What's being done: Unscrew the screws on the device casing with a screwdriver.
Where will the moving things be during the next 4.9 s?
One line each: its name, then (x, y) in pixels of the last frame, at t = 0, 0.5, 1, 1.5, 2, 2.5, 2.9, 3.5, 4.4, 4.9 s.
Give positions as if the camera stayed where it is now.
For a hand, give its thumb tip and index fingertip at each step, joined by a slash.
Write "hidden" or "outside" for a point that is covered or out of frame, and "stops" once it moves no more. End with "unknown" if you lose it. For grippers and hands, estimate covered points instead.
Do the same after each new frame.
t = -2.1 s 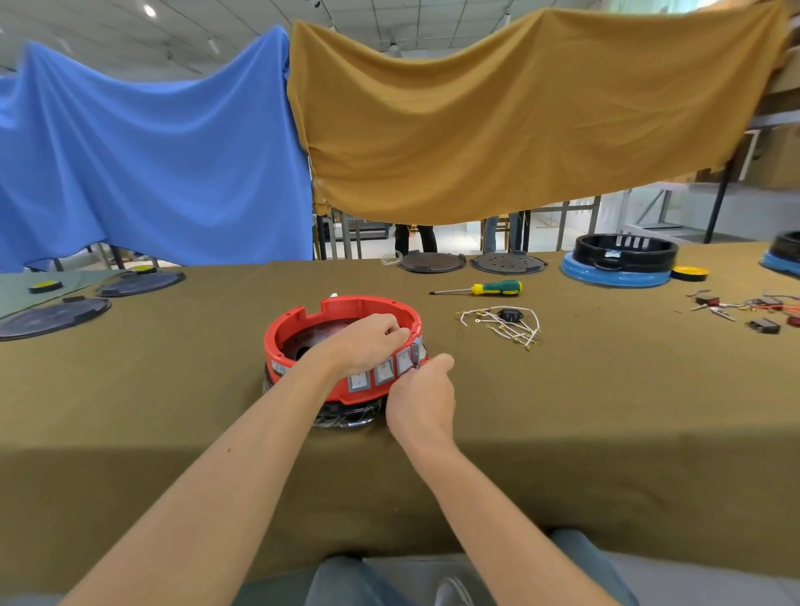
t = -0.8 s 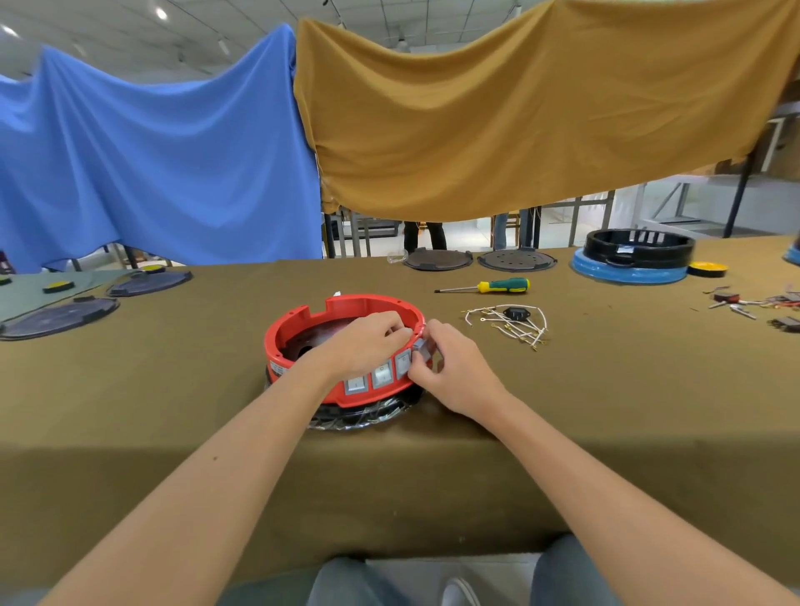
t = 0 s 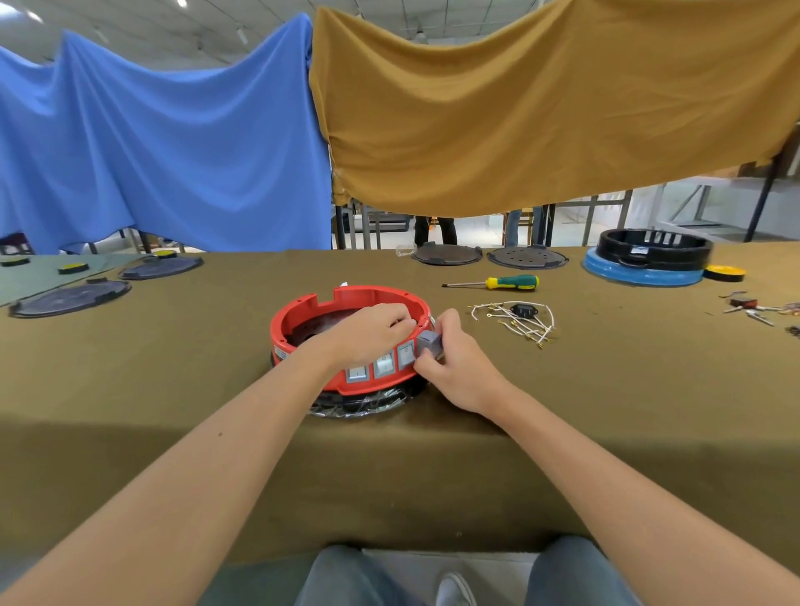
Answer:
red and black round device casing: (351, 350) (350, 349) (355, 339) (359, 328) stops
thin grey metal pry tool: hidden hidden hidden (485, 315) (430, 296) (424, 297) (412, 289) (397, 286) (393, 301) (398, 297)
small grey switch: (428, 342) (443, 335) (499, 320) (496, 319) (491, 319) stops
left hand: (412, 318)/(399, 338) (412, 317)/(396, 338) (419, 324)/(404, 335) (394, 343)/(389, 322) (391, 341)/(382, 323) (387, 340)/(379, 325) (388, 340)/(378, 326) stops
right hand: (416, 352)/(434, 343) (446, 334)/(457, 333) (513, 309)/(524, 304) (485, 320)/(478, 309) (423, 302)/(430, 282) (427, 287)/(421, 266) (413, 275)/(405, 259) (389, 271)/(386, 265) stops

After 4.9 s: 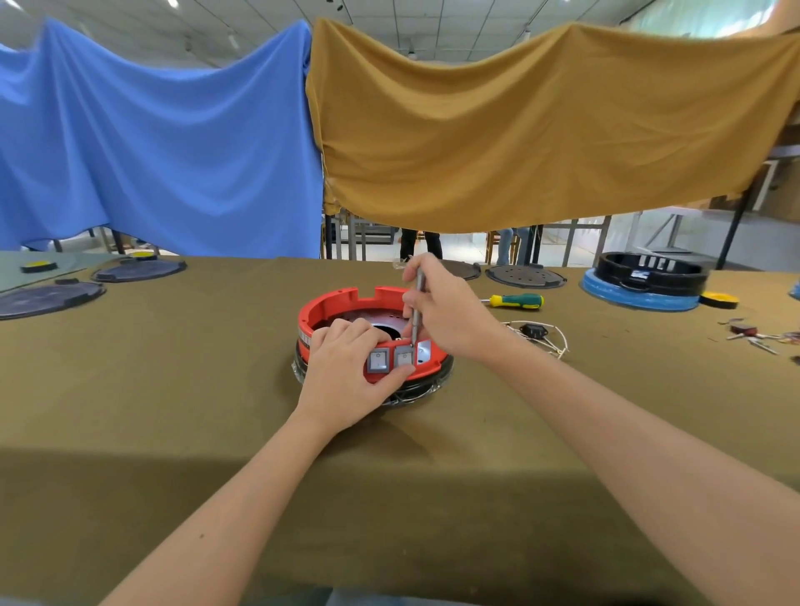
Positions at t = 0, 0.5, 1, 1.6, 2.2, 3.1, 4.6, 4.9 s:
thin grey metal pry tool: (418, 314) (396, 316) (390, 310) (390, 316) (434, 307) (409, 316) (418, 312) (420, 314)
right hand: (412, 290)/(404, 285) (390, 297)/(382, 293) (380, 296)/(377, 293) (381, 300)/(378, 300) (434, 294)/(431, 286) (403, 298)/(401, 297) (414, 294)/(414, 292) (414, 303)/(415, 302)

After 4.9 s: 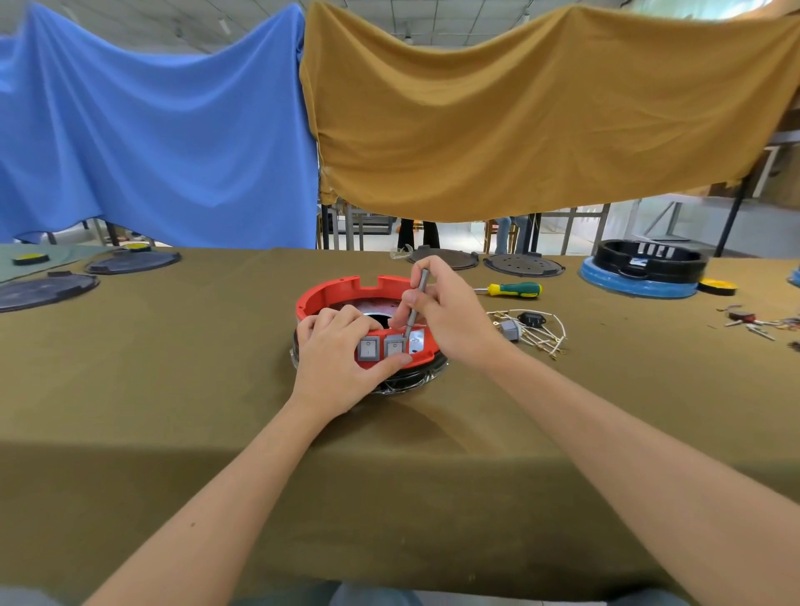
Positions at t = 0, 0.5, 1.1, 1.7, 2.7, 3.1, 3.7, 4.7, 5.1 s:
thin grey metal pry tool: (416, 304) (410, 306) (387, 305) (378, 307) (372, 312) (412, 286) (409, 296) (413, 296) (409, 305)
right hand: (409, 292)/(411, 291) (399, 287)/(400, 288) (377, 289)/(379, 289) (365, 293)/(368, 292) (359, 293)/(359, 293) (404, 269)/(410, 270) (399, 279)/(404, 279) (404, 280)/(407, 278) (399, 286)/(401, 284)

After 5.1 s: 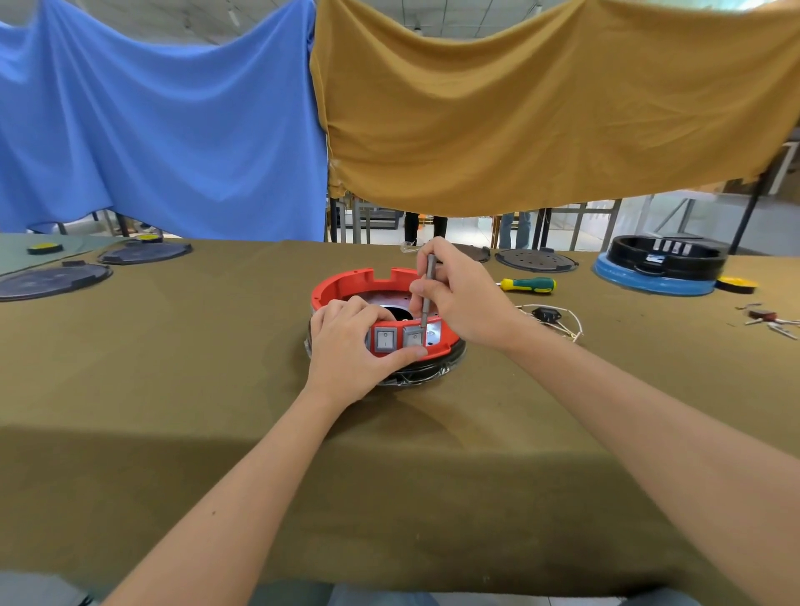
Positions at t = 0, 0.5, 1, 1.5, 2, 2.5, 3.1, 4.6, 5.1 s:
red and black round device casing: (386, 327) (389, 328) (384, 327) (386, 330) (381, 333) (370, 336) (365, 336) stops
thin grey metal pry tool: (428, 297) (432, 292) (492, 332) (491, 358) (479, 364) (456, 355) hidden hidden hidden
left hand: (424, 343)/(391, 323) (420, 339)/(400, 319) (421, 322)/(416, 322) (426, 323)/(420, 331) (443, 318)/(432, 331) (436, 318)/(428, 333) stops
right hand: (417, 278)/(420, 276) (424, 275)/(428, 274) (492, 315)/(510, 325) (476, 351)/(481, 351) (465, 355)/(458, 347) (463, 351)/(444, 362) (431, 378)/(435, 371) (433, 360)/(423, 361) (433, 361)/(429, 358)

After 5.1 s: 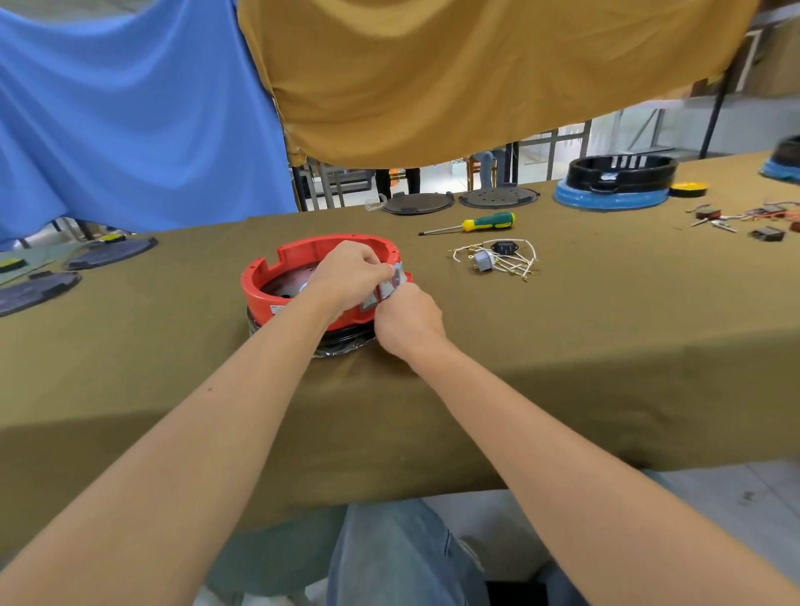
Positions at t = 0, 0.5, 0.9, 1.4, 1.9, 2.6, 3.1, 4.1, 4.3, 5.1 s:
red and black round device casing: (325, 295) (328, 294) (328, 295) (323, 295) (325, 294) (320, 294) (317, 295) (319, 295) (321, 296) (334, 281)
thin grey metal pry tool: hidden (406, 293) hidden hidden hidden hidden hidden (404, 270) (408, 261) (505, 246)
small grey switch: (399, 275) (399, 275) (399, 275) (399, 275) (399, 275) (399, 275) (399, 275) (394, 269) (401, 270) (495, 263)
left hand: (390, 266)/(384, 280) (392, 266)/(382, 282) (392, 265)/(386, 280) (390, 265)/(384, 281) (394, 265)/(384, 284) (392, 264)/(373, 283) (387, 268)/(380, 282) (385, 260)/(392, 269) (383, 263)/(385, 281) (368, 275)/(363, 261)
right hand: (391, 306)/(390, 304) (408, 303)/(407, 317) (393, 310)/(391, 311) (413, 291)/(413, 298) (396, 301)/(400, 277) (412, 299)/(409, 291) (409, 288)/(409, 288) (391, 268)/(396, 265) (390, 268)/(405, 272) (507, 240)/(495, 246)

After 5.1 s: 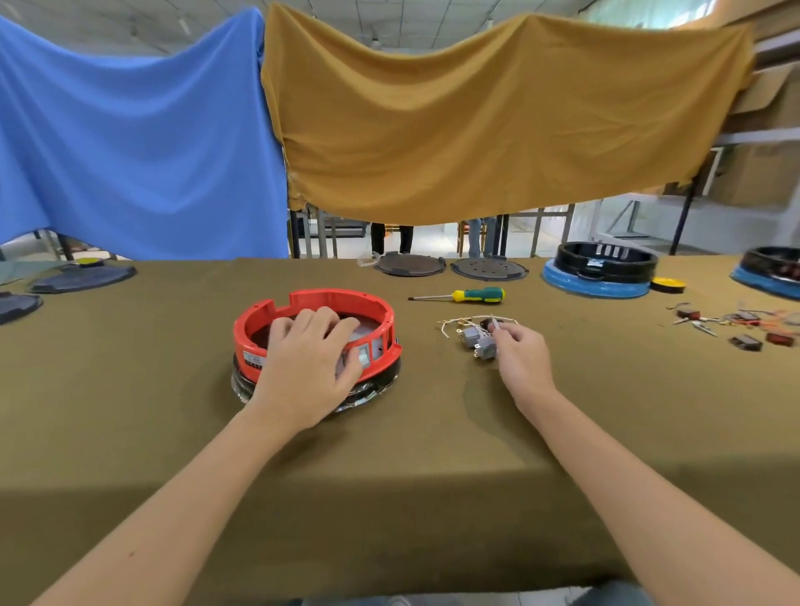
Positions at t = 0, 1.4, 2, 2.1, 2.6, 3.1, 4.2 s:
red and black round device casing: (316, 350) (330, 346) (335, 346) (336, 345) (334, 346) stops
thin grey metal pry tool: (495, 327) (382, 310) (362, 309) (362, 308) (362, 320) (367, 313) (370, 313)
right hand: (498, 323)/(485, 326) (384, 288)/(385, 289) (350, 288)/(353, 285) (350, 293)/(354, 289) (349, 297)/(358, 297) (351, 290)/(364, 295) (359, 302)/(365, 302)

